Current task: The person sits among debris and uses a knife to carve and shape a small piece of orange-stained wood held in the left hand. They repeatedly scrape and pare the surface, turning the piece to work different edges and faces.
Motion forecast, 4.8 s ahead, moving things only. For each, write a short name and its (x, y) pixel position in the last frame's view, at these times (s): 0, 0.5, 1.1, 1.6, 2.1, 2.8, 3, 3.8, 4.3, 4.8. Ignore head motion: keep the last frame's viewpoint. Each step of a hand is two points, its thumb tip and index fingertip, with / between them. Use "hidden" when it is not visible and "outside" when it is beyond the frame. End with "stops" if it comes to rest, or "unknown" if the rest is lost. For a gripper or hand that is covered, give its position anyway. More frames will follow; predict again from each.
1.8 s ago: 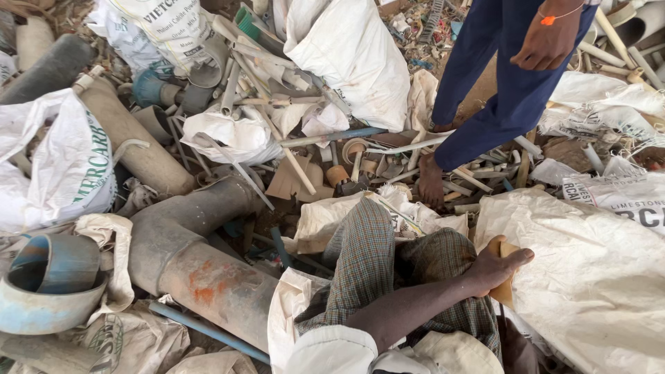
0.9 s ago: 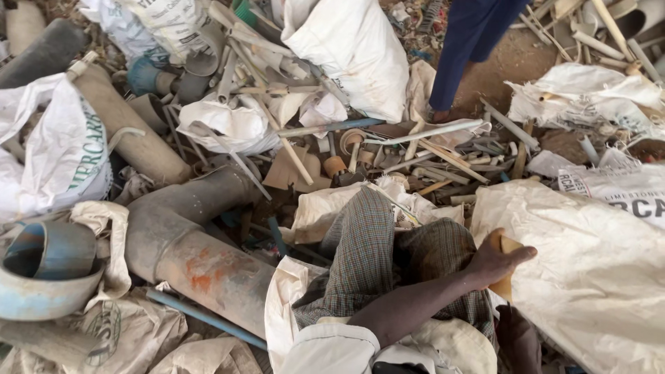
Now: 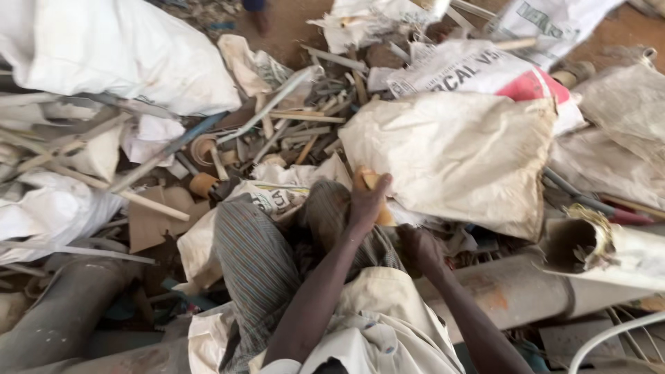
curved orange-stained piece: (374, 195) (381, 195) (377, 198) (379, 192) (384, 192) (369, 173) (336, 165) (208, 177) (101, 352) outside
green-handled knife: hidden hidden hidden hidden hidden (436, 251) (446, 246) (460, 270) (470, 288) (474, 293)
left hand: (391, 176)/(368, 165) (393, 175)/(372, 162) (394, 179)/(372, 168) (383, 173)/(365, 161) (386, 175)/(375, 165) (351, 156)/(356, 148) (310, 149)/(320, 141) (198, 171)/(192, 170) (145, 321)/(80, 331) (135, 350)/(55, 369)
right hand: (400, 244)/(399, 235) (408, 242)/(406, 240) (413, 241)/(414, 234) (414, 251)/(411, 240) (403, 254)/(404, 242) (439, 262)/(438, 259) (451, 262)/(447, 265) (450, 247)/(442, 241) (443, 234)/(437, 235) (436, 231)/(428, 235)

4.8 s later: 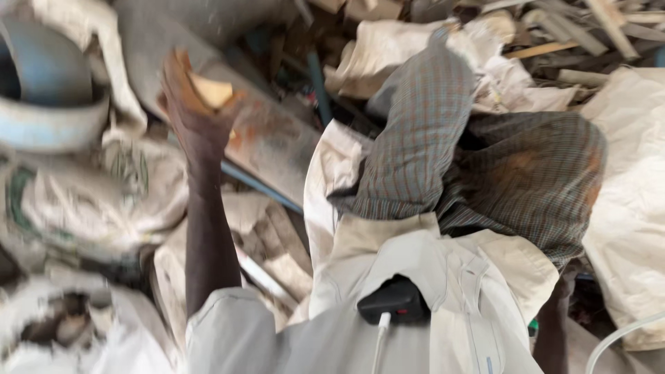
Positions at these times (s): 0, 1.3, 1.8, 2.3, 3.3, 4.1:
curved orange-stained piece: (208, 91) (262, 117) (253, 120) (244, 104) (562, 96) (578, 111)
green-handled knife: (533, 327) (523, 329) (515, 326) (523, 320) (562, 178) (569, 169)
left hand: (247, 102)/(185, 60) (281, 134)/(257, 96) (274, 133)/(250, 91) (260, 96)/(230, 75) (522, 68)/(554, 62) (557, 84)/(571, 81)
right hand: (573, 263)/(548, 248) (540, 279)/(536, 271) (533, 276)/(529, 270) (539, 276)/(535, 268) (564, 196)/(555, 183) (562, 189)/(556, 176)

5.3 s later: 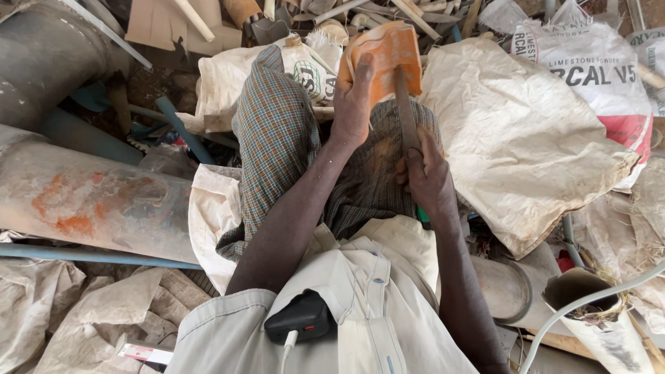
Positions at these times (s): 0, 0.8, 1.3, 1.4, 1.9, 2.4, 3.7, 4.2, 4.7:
curved orange-stained piece: (387, 62) (391, 69) (387, 58) (391, 61) (396, 70) (390, 81) (397, 76) (403, 73) (403, 85)
green-handled knife: (409, 133) (387, 141) (419, 137) (423, 131) (407, 142) (389, 148) (391, 150) (434, 125) (403, 143)
left hand: (366, 62)/(373, 53) (359, 65)/(370, 58) (360, 66)/(376, 65) (364, 63)/(379, 66) (376, 73)/(376, 68) (375, 69)/(370, 63) (378, 65)/(384, 56) (383, 70)/(386, 60) (383, 68)/(390, 65)
right hand: (413, 152)/(415, 127) (394, 164)/(397, 139) (421, 150)/(419, 134) (422, 149)/(420, 131) (404, 153)/(402, 132) (398, 167)/(400, 142) (400, 168)/(399, 137) (435, 151)/(436, 125) (413, 161)/(408, 138)

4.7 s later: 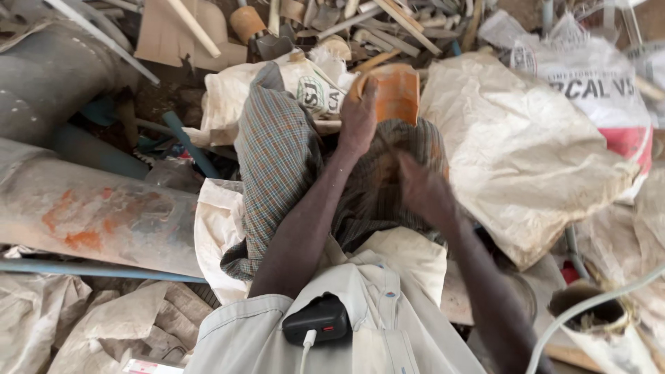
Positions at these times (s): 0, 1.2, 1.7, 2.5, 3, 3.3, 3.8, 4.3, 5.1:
curved orange-stained piece: (391, 96) (391, 85) (390, 80) (375, 81) (383, 81) (381, 81) (381, 82) (386, 84) (378, 83)
green-handled knife: (393, 152) (401, 168) (382, 155) (381, 157) (405, 134) (384, 144) (409, 126) (404, 141) (418, 124)
left hand: (371, 80)/(377, 76) (373, 72)/(373, 64) (371, 75)/(375, 70) (357, 66)/(358, 53) (363, 68)/(369, 59) (360, 69)/(365, 61) (358, 74)/(366, 65) (361, 72)/(367, 66) (351, 74)/(362, 63)
right hand: (403, 169)/(397, 147) (399, 162)/(395, 144) (395, 167)/(391, 147) (392, 161)/(387, 143) (406, 150)/(401, 131) (394, 157)/(392, 140) (410, 151)/(409, 131) (409, 150)/(407, 132) (418, 141)/(417, 128)

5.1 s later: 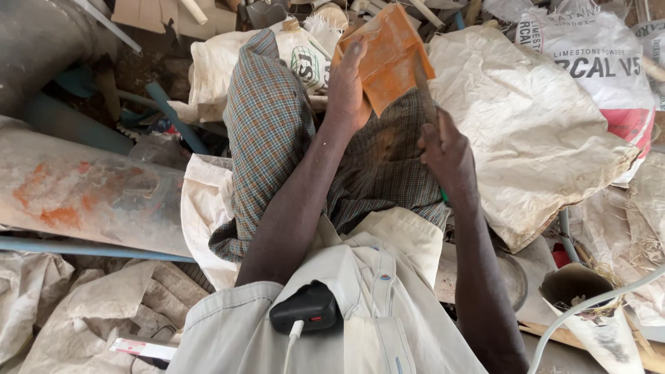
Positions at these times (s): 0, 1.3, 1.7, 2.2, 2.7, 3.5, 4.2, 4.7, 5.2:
curved orange-stained piece: (388, 58) (400, 49) (398, 59) stops
green-handled knife: (427, 106) (425, 103) (416, 107) (399, 125) (386, 135) (410, 105) (395, 124) stops
left hand: (359, 46)/(371, 36) (380, 49)/(386, 33) (382, 55)/(381, 35) (381, 54)/(380, 38) (375, 50)/(379, 38) (378, 54)/(384, 39) (360, 47)/(364, 33) (359, 50)/(361, 34) (367, 52)/(368, 34)
right hand: (426, 124)/(426, 110) (423, 131)/(419, 114) (415, 133)/(411, 115) (403, 141)/(397, 129) (395, 143)/(387, 128) (414, 123)/(417, 101) (408, 139)/(404, 123) (404, 152)/(398, 133) (404, 144)/(399, 130)

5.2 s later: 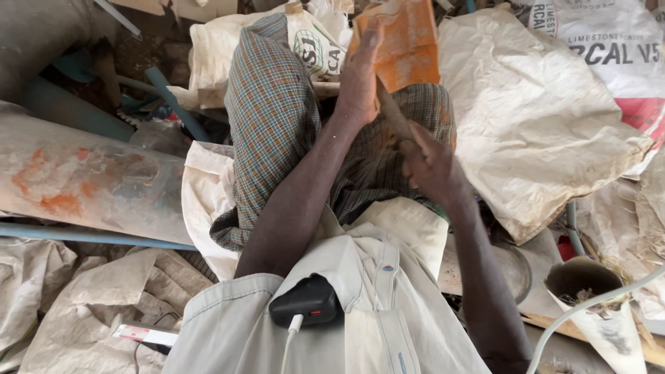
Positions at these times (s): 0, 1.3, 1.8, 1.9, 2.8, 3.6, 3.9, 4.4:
curved orange-stained piece: (401, 46) (397, 44) (398, 47) (400, 46) (409, 50) (399, 56) (399, 54) (401, 65)
green-handled knife: (396, 118) (395, 119) (406, 116) (397, 123) (436, 112) (400, 133) (404, 131) (422, 145)
left hand: (371, 40)/(373, 21) (371, 39)/(371, 20) (369, 39)/(371, 22) (365, 40)/(368, 20) (378, 42)/(384, 23) (378, 41)/(383, 20) (384, 42)/(389, 20) (395, 45)/(395, 24)
right hand: (408, 137)/(403, 122) (408, 145)/(406, 128) (415, 141)/(414, 125) (406, 147)/(403, 132) (434, 133)/(432, 125) (407, 154)/(401, 142) (411, 151)/(404, 147) (414, 150)/(408, 144)

